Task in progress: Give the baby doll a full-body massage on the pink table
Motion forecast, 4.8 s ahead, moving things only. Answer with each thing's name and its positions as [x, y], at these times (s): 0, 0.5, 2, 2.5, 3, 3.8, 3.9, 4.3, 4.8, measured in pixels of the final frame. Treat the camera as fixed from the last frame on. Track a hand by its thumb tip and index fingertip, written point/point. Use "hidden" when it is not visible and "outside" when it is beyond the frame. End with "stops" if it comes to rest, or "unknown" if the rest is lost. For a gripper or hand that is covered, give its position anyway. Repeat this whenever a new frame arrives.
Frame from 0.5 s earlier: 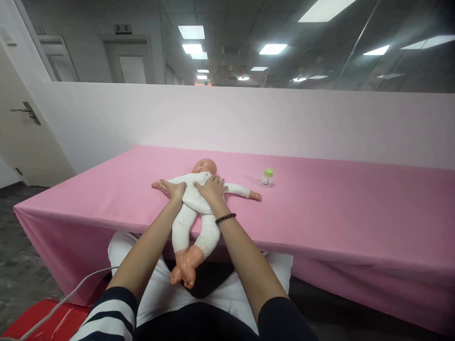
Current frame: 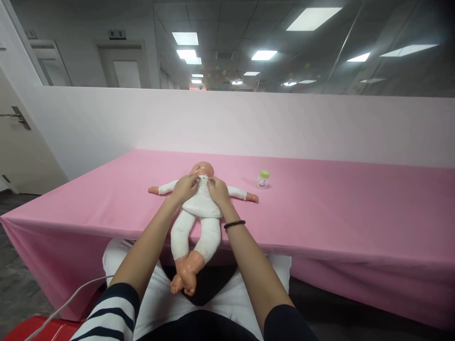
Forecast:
left hand: [197, 182]/[201, 180] [199, 185]/[201, 183] [200, 195]/[200, 195] [198, 197]/[199, 197] [196, 198]/[199, 204] [193, 210]/[197, 212] [193, 212]/[197, 214] [195, 209]/[197, 212] [197, 203]/[198, 207]
right hand: [208, 181]/[206, 178] [205, 185]/[204, 184] [204, 195]/[204, 194] [206, 198]/[203, 198] [207, 198]/[202, 200] [207, 210]/[203, 210] stops

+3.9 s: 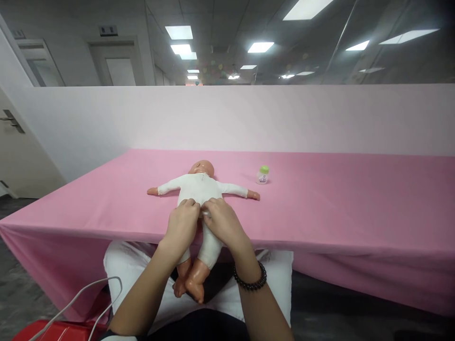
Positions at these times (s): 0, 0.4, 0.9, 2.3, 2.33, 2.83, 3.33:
left hand: [193, 213]/[197, 214] [194, 209]/[197, 212] [196, 203]/[198, 207] [199, 191]/[198, 194] [199, 191]/[198, 194] [200, 184]/[202, 185] [198, 181]/[200, 180]

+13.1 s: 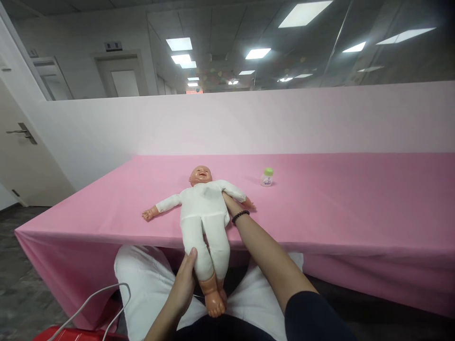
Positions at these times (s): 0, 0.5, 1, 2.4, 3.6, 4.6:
left hand: [194, 244]/[205, 241] [203, 254]/[203, 247] [198, 175]/[180, 164] [204, 172]/[204, 169] stops

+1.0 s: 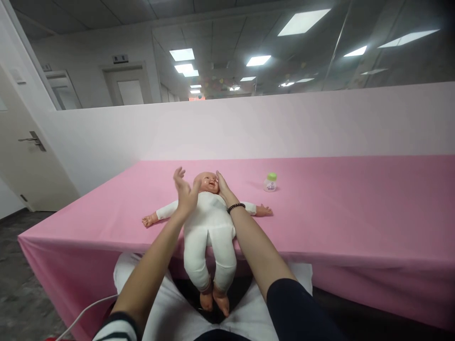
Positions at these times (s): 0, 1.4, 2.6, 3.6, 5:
left hand: [199, 181]/[181, 170] [205, 178]/[205, 175] stops

